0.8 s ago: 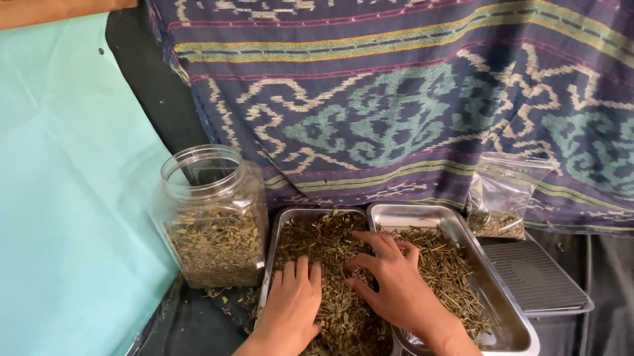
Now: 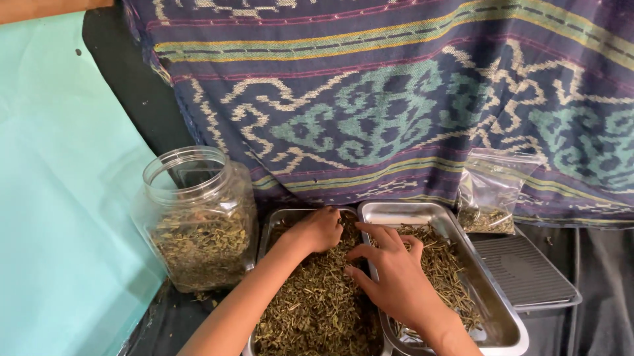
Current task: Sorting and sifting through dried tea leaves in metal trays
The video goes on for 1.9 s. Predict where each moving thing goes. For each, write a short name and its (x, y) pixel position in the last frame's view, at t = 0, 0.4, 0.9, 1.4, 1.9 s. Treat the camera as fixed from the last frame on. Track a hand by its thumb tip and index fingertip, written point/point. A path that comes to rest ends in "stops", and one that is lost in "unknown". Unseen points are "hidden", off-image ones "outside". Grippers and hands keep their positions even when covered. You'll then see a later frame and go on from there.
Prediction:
pile of dried tea leaves: (317, 285) (315, 284) (317, 295) (307, 295) (312, 298)
left hand: (342, 223)/(337, 218) (340, 208)/(345, 205) (317, 253)/(333, 260) (298, 272)/(304, 261) (311, 281)/(312, 269)
right hand: (348, 270)/(347, 264) (349, 272)/(350, 264) (349, 269)/(346, 261) (322, 283)/(313, 262) (327, 275)/(321, 271)

